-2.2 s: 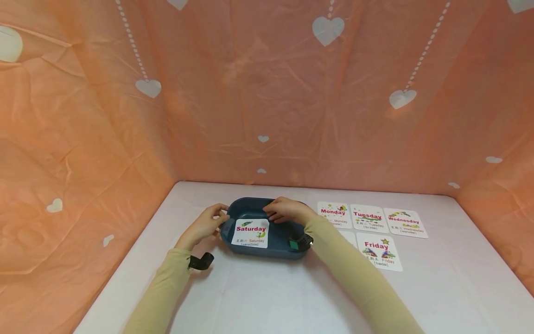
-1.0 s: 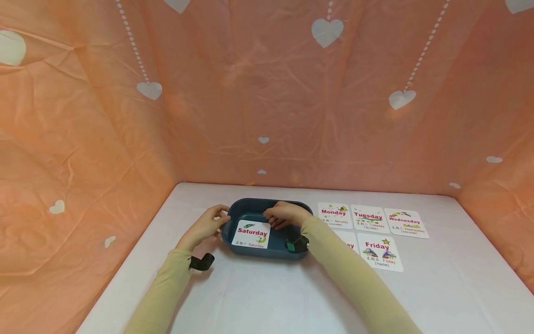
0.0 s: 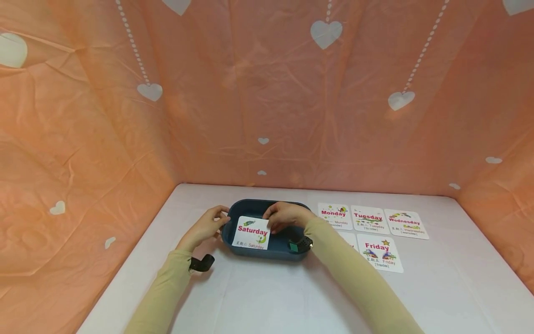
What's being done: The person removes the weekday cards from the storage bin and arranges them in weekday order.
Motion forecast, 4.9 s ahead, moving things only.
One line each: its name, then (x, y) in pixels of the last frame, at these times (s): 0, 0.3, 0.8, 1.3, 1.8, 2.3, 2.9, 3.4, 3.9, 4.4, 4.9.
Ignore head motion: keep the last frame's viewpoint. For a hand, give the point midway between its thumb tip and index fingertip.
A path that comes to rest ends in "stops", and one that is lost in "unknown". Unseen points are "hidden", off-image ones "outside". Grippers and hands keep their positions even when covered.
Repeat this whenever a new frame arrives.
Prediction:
white Saturday flashcard: (252, 233) (252, 233) (255, 229) (262, 223) (273, 213) (293, 216) (335, 222) (375, 235) (405, 247) (417, 252) (422, 255)
right hand: (262, 225) (263, 226) (267, 220) (272, 213) (283, 200) (303, 200) (344, 207) (381, 221) (411, 232) (423, 237) (425, 240)

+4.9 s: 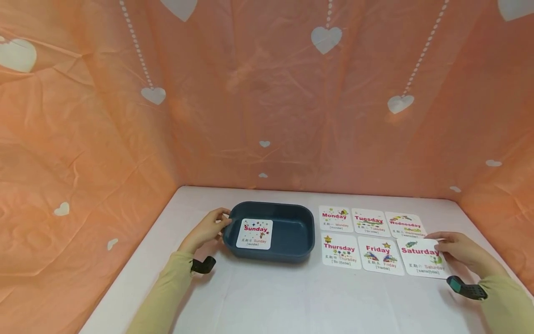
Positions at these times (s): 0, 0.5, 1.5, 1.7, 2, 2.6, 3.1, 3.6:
right hand: (427, 243) (425, 247) (428, 250) (429, 251) (427, 245) (390, 216) (336, 203) unknown

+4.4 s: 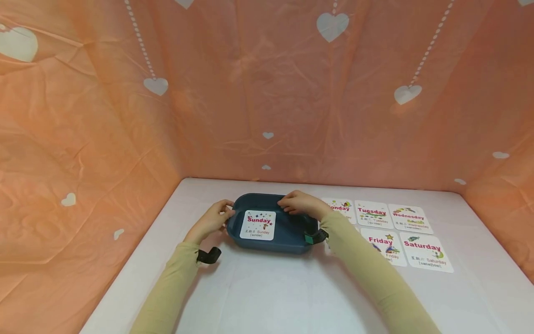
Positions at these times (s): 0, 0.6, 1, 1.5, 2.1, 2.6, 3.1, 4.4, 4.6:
white Sunday flashcard: (258, 225) (258, 225) (255, 227) (255, 229) (254, 229) (256, 230) (257, 228) (303, 203) (326, 209)
right hand: (276, 204) (270, 208) (267, 209) (268, 210) (267, 215) (266, 220) (266, 216) (318, 192) (340, 196)

